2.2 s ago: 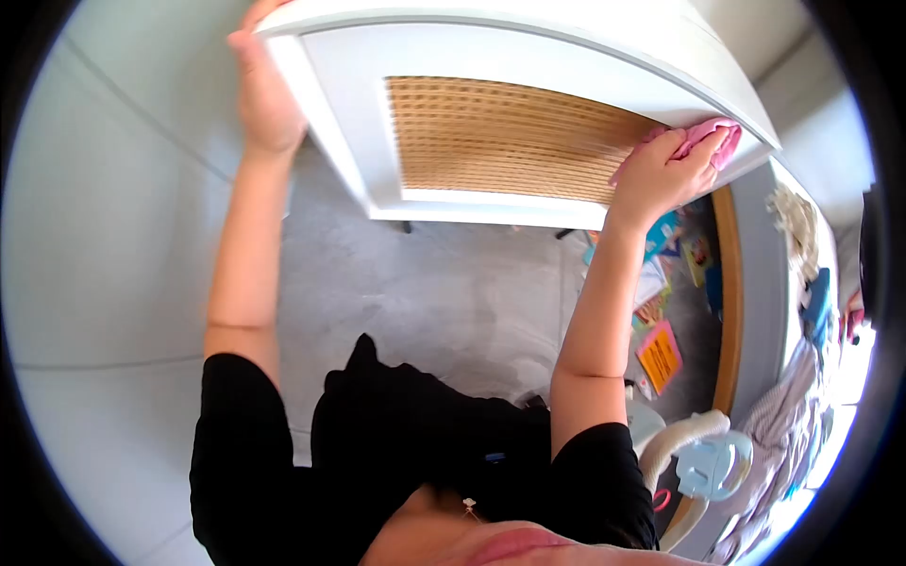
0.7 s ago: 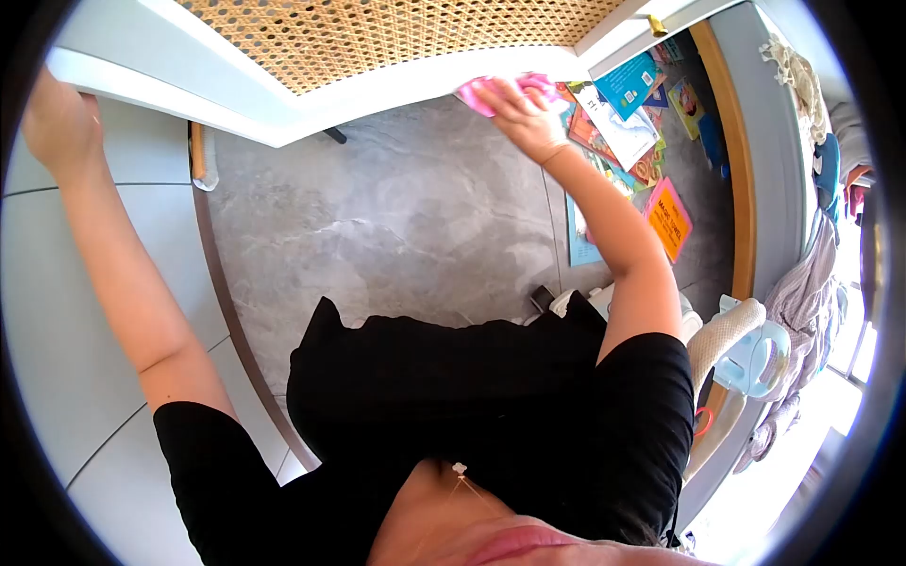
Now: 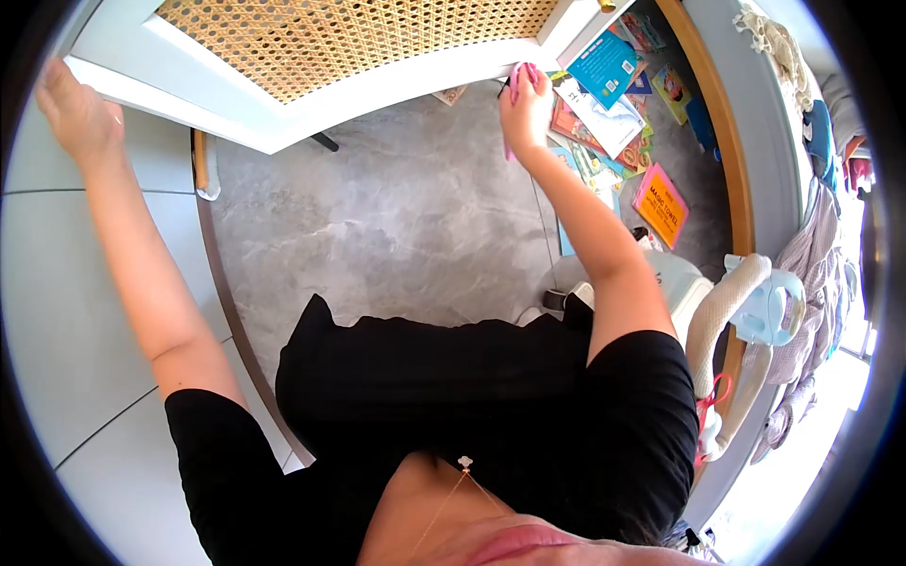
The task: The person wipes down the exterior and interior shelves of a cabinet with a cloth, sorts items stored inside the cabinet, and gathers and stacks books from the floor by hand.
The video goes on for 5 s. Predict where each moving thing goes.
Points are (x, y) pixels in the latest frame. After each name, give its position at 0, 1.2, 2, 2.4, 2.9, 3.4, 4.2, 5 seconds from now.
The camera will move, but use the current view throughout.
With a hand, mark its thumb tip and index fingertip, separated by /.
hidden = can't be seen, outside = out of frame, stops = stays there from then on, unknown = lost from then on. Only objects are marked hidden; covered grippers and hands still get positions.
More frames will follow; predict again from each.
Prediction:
pink cleaning cloth: (520, 82) (511, 45) (497, 69) (640, 48) (637, 41) (586, 3) (560, 53) (590, 12)
right hand: (511, 91)/(522, 67) (497, 67)/(499, 54) (496, 76)/(483, 61) (613, 14)/(618, 13) (624, 54)/(640, 40) (589, 3)/outside (605, 4)/(584, 7) (586, 14)/(588, 12)

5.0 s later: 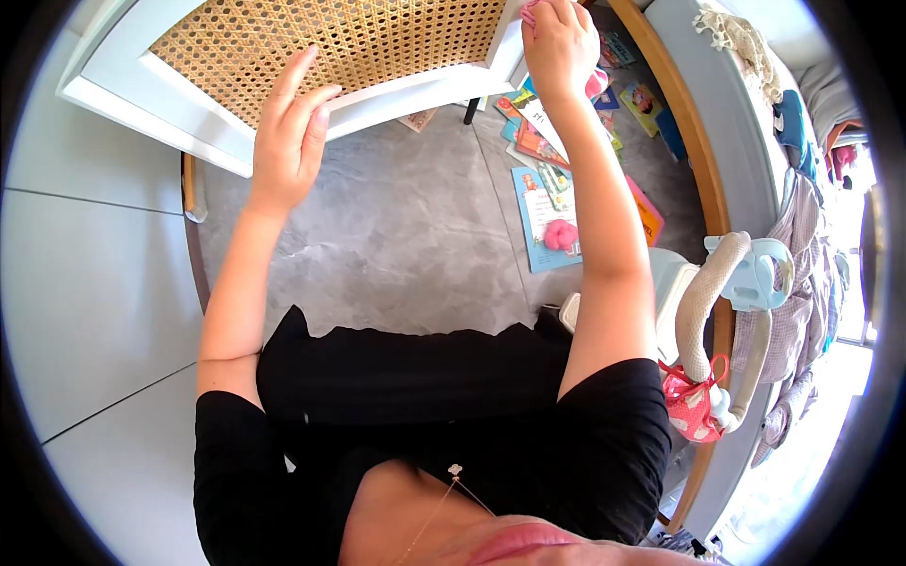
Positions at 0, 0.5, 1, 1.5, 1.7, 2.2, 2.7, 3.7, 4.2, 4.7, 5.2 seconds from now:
pink cleaning cloth: (535, 17) (579, 128) (535, 16) outside outside outside (436, 171) (609, 160) (555, 127) (405, 119) (322, 130)
white cabinet door with rattan panel: (340, 45) (340, 45) (340, 45) (340, 45) (340, 45) (340, 45) (340, 45) (386, 92) (297, 275) (231, 308) (187, 314)
left hand: (326, 107)/(335, 89) (304, 108)/(312, 95) (313, 115)/(322, 103) (317, 123)/(320, 113) (301, 131)/(309, 121) (318, 134)/(325, 120) (400, 116)/(402, 85) (582, 203)/(582, 183) (424, 413)/(448, 379) (290, 482)/(266, 448) (260, 487)/(228, 451)
right hand: (532, 19)/(533, 17) (519, 109)/(518, 106) (539, 23)/(545, 12) outside outside outside (445, 179)/(420, 156) (620, 127)/(618, 118) (558, 89)/(552, 74) (376, 87)/(369, 71) (285, 105)/(285, 97)

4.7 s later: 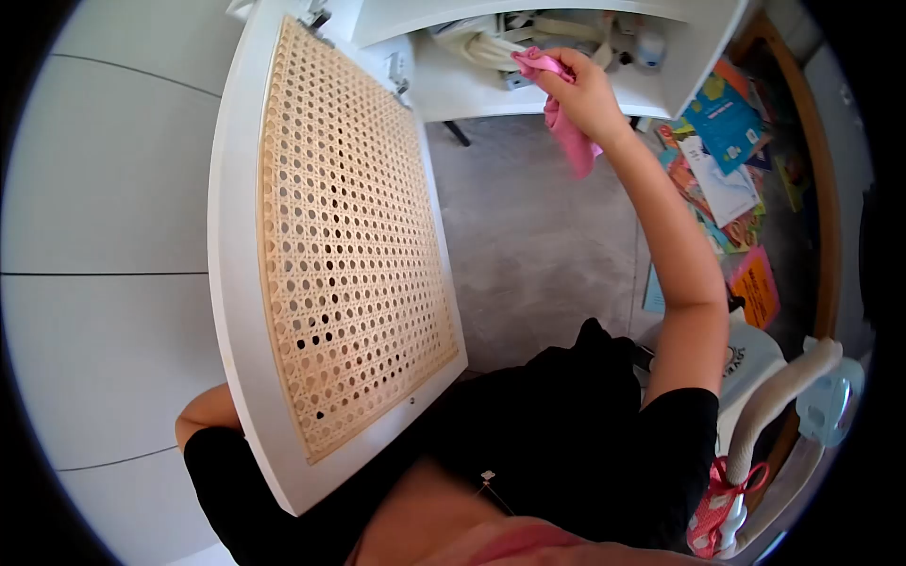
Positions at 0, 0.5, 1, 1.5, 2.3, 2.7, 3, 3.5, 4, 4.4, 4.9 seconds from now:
pink cleaning cloth: (562, 113) (483, 103) (499, 95) (684, 36) outside outside outside outside outside outside outside
white cabinet door with rattan panel: (354, 233) (310, 226) (298, 249) (303, 210) (307, 177) stops
left hand: (331, 396)/(328, 357) (302, 390)/(292, 348) (289, 390)/(281, 363) (387, 352)/(389, 321) (473, 3)/outside (437, 15)/outside (437, 17)/outside (435, 15)/outside stops
right hand: (538, 76)/(535, 61) (453, 71)/(454, 65) (467, 43)/(464, 45) outside outside outside outside outside outside outside outside

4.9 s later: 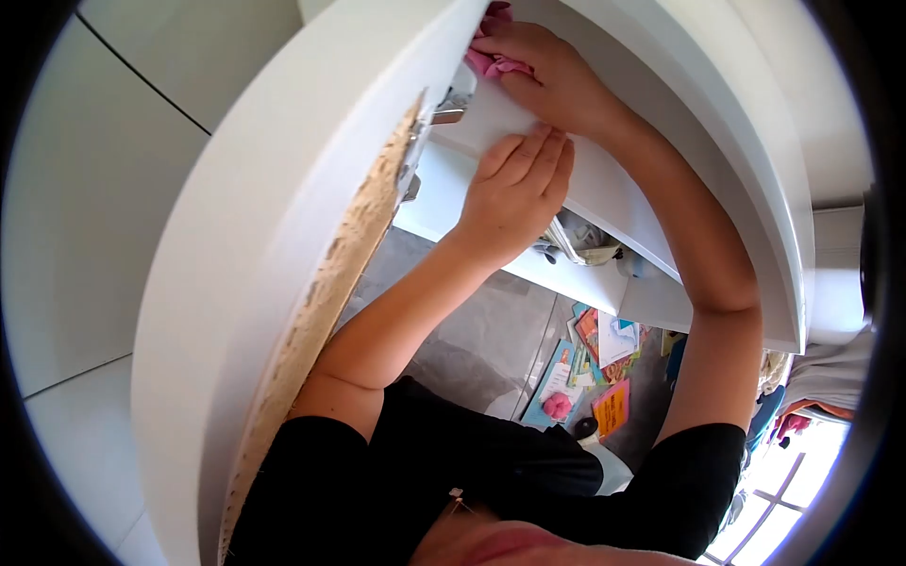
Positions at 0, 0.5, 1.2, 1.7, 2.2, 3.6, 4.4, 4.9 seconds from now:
pink cleaning cloth: (493, 54) (672, 92) (476, 69) (639, 323) (573, 378) (536, 381) (528, 440) (552, 404)
cream neck massager with straps: (578, 239) (578, 239) (578, 239) (578, 239) (570, 228) (552, 346) (520, 440) (467, 369)
left hand: (552, 174)/(565, 149) (554, 176)/(565, 151) (558, 200)/(567, 169) (590, 282)/(598, 258) (525, 212)/(542, 185) (532, 383)/(551, 393) (544, 411)/(537, 400) (495, 309)/(483, 291)
right hand: (505, 59)/(480, 34) (674, 80)/(668, 62) (489, 90)/(476, 81) (645, 335)/(638, 328) (583, 380)/(577, 367) (545, 358)/(540, 345) (525, 434)/(529, 413) (563, 402)/(553, 386)

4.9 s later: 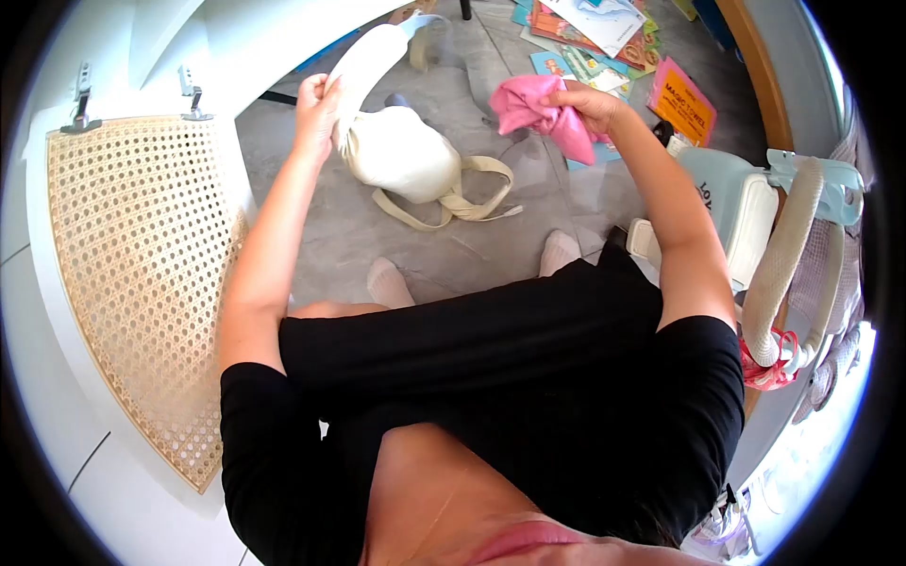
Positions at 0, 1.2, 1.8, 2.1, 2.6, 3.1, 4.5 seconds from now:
pink cleaning cloth: (541, 113) (430, 57) (538, 90) (507, 69) (401, 104) (461, 151) (564, 141)
cream neck massager with straps: (396, 146) (400, 138) (400, 138) (399, 129) (410, 141) (431, 124) (473, 140)
left hand: (341, 76)/(332, 77) (391, 54)/(403, 36) (365, 60)/(337, 49) (391, 83)/(362, 72) (364, 85)/(376, 87) (372, 78)/(398, 78) (484, 214)/(500, 196)
right hand: (543, 98)/(527, 94) (511, 79)/(508, 52) (546, 57)/(541, 58) (513, 62)/(519, 51) (415, 129)/(399, 104) (478, 187)/(460, 168) (569, 115)/(571, 106)

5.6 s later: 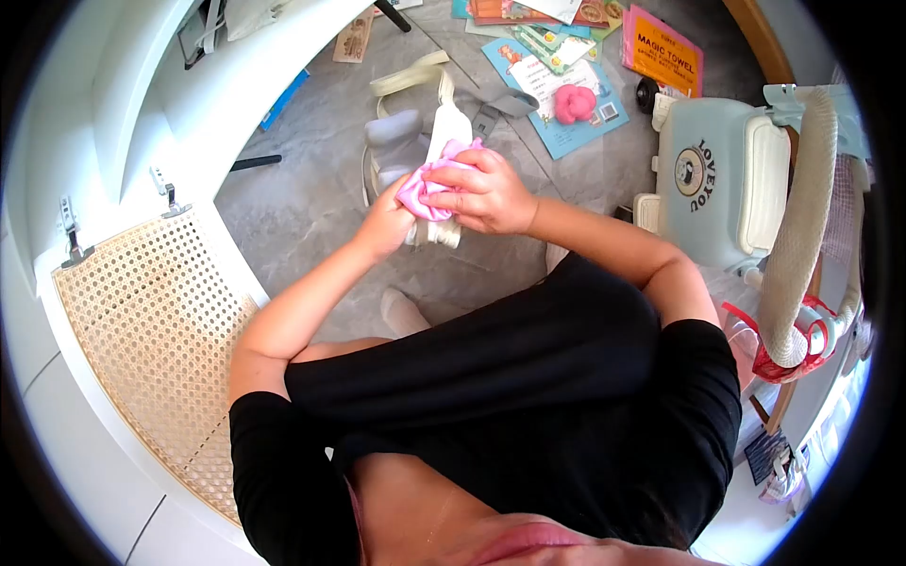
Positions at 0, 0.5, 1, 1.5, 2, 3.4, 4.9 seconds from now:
pink cleaning cloth: (432, 187) (506, 116) (461, 166) (444, 197) (479, 236) outside hidden
cream neck massager with straps: (418, 146) (372, 138) (351, 140) (384, 146) (368, 171) (58, 114) hidden
left hand: (427, 187)/(437, 166) (315, 126)/(326, 114) (280, 147)/(295, 131) (318, 145)/(334, 133) (223, 147)/(250, 87) (128, 154)/(151, 134) unknown
right hand: (453, 210)/(429, 199) (505, 118)/(508, 113) (450, 168)/(438, 119) (424, 193)/(410, 137) (431, 186)/(418, 154) outside unknown

